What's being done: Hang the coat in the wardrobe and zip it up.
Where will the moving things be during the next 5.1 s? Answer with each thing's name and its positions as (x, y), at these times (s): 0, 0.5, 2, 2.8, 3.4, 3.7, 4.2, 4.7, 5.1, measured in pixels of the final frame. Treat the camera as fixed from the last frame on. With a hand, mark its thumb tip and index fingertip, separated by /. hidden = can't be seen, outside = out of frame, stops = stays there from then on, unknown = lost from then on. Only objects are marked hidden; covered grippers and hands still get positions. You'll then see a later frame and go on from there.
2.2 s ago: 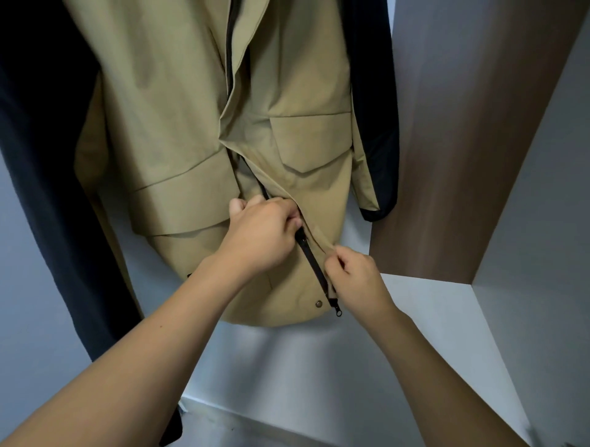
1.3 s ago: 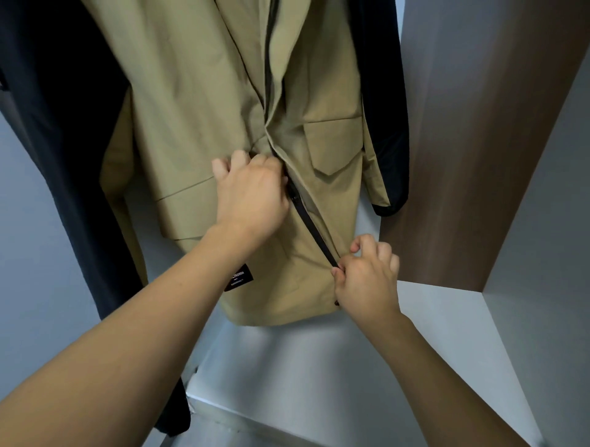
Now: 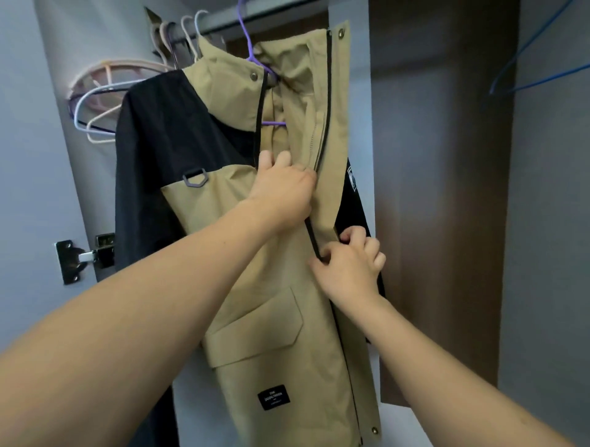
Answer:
khaki and black jacket: (272, 263) (274, 269) (269, 264) (269, 262) (265, 266) (264, 266) (263, 281) (260, 233) (260, 233)
left hand: (302, 187)/(303, 188) (295, 135)/(296, 134) (267, 87)/(266, 94) (273, 47)/(255, 65) (251, 66)/(247, 79) (253, 66)/(246, 84) (258, 143)/(261, 110) (278, 347)/(285, 346) outside/(297, 445)
right hand: (310, 255)/(319, 258) (307, 211)/(319, 211) (287, 74)/(293, 80) (261, 124)/(263, 94) (266, 144)/(271, 115) (260, 140)/(274, 106) (267, 188)/(271, 165) (307, 333)/(299, 322) (326, 423)/(324, 414)

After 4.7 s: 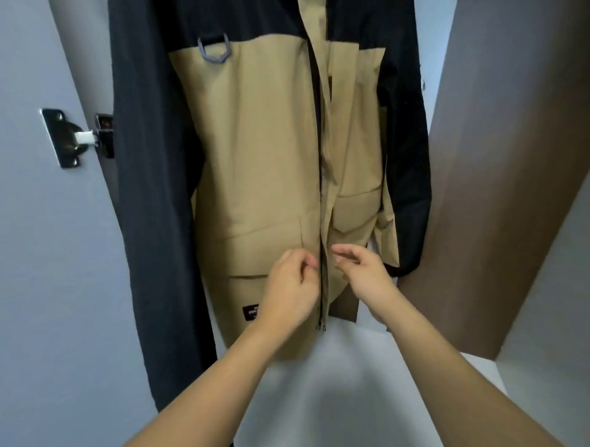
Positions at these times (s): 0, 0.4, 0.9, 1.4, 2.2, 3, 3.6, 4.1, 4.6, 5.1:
khaki and black jacket: (286, 147) (286, 147) (278, 167) (282, 173) (289, 180) (298, 184) (295, 183) (283, 184) stops
left hand: (307, 269)/(316, 269) (310, 361)/(312, 358) (302, 338)/(309, 332) (313, 361)/(316, 349) (320, 356)/(320, 354) (343, 353)/(333, 339) (330, 348)/(319, 336) (320, 361)/(309, 366) (310, 353)/(309, 356) (361, 171)/(355, 196)
right hand: (337, 258)/(330, 246) (342, 344)/(340, 336) (326, 320)/(330, 330) (332, 331)/(340, 342) (336, 338)/(341, 339) (347, 339)/(358, 343) (344, 339)/(348, 340) (348, 349)/(356, 339) (346, 352)/(355, 336) (429, 208)/(428, 207)

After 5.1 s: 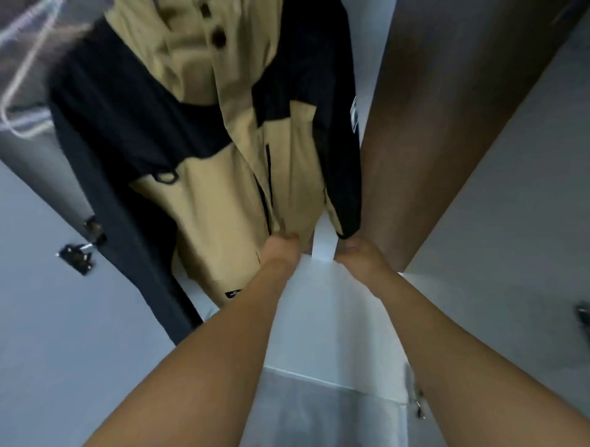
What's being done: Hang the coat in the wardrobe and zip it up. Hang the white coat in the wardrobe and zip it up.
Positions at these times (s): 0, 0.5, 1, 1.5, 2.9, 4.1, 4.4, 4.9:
left hand: (294, 234)/(292, 241) (392, 9)/(363, 67) unknown
right hand: (336, 258)/(337, 253) (587, 196)/(588, 164) unknown

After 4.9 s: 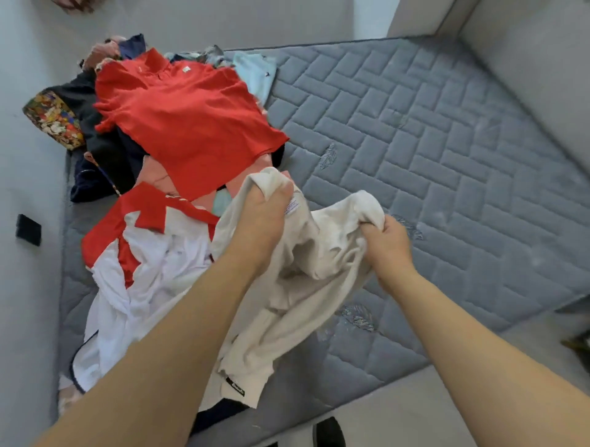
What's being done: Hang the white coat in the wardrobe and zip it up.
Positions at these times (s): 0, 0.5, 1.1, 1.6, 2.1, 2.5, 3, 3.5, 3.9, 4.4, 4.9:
white hooded coat with red stripes: (286, 281) outside hidden hidden hidden hidden hidden hidden hidden hidden hidden
right hand: (366, 228)/(362, 232) outside unknown

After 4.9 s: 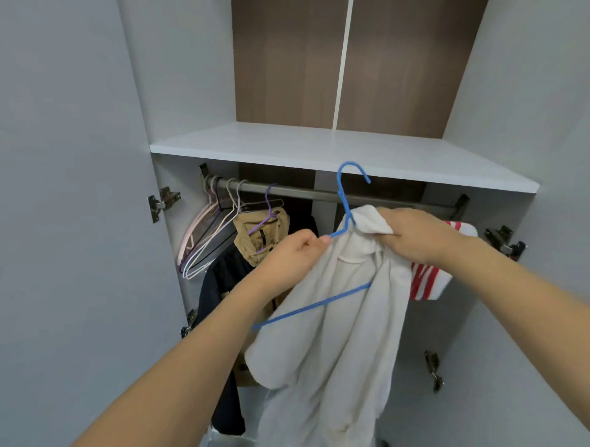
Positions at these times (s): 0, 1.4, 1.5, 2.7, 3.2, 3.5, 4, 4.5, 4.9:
white hooded coat with red stripes: (341, 336) (343, 355) (336, 344) (355, 315) (355, 315) (360, 311) (360, 311) (363, 312) (363, 297)
blue hanger: (339, 258) (373, 276) (370, 269) (372, 225) (385, 238) (403, 227) (412, 228) (411, 228) (445, 164)
left hand: (327, 235)/(315, 256) (253, 212)/(264, 217) (247, 202)/(263, 206) (340, 223)/(326, 223) (320, 186)/(314, 175) (365, 168)/(356, 156) (406, 163)/(393, 151) (413, 160)/(401, 149) (377, 157)/(378, 153)
right hand: (375, 230)/(367, 223) (400, 250)/(402, 249) (397, 243)/(398, 245) (385, 207)/(381, 220) (398, 230)/(398, 240) (382, 227)/(400, 220) (387, 213)/(393, 230) (383, 209)/(393, 230) (404, 201)/(404, 225)

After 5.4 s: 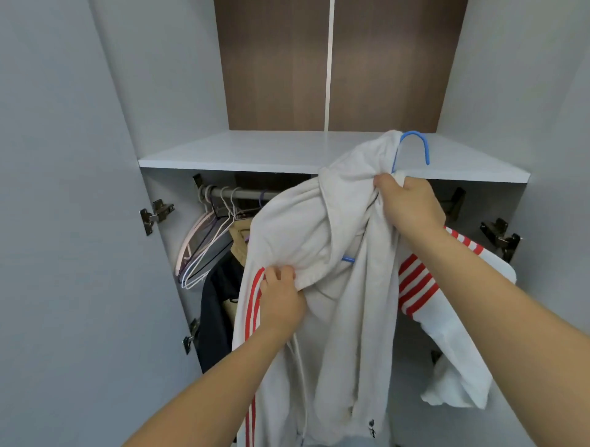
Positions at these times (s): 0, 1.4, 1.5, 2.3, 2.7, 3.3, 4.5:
white hooded coat with red stripes: (336, 300) (330, 343) (332, 346) (312, 311) (302, 310) (292, 292) (283, 316)
blue hanger: (392, 184) (363, 260) (370, 258) (356, 219) (313, 233) (288, 214) hidden
left hand: (293, 289)/(291, 276) (289, 211)/(287, 225) (276, 214)/(276, 225) (296, 235)/(325, 202) (287, 245)/(283, 238) (279, 228)/(277, 221) (296, 381)/(289, 383)
right hand: (383, 172)/(381, 193) (375, 223)/(393, 243) (382, 224)/(401, 244) (359, 195)/(355, 215) (317, 225)/(324, 230) (305, 243)/(309, 234) (313, 358)/(311, 353)

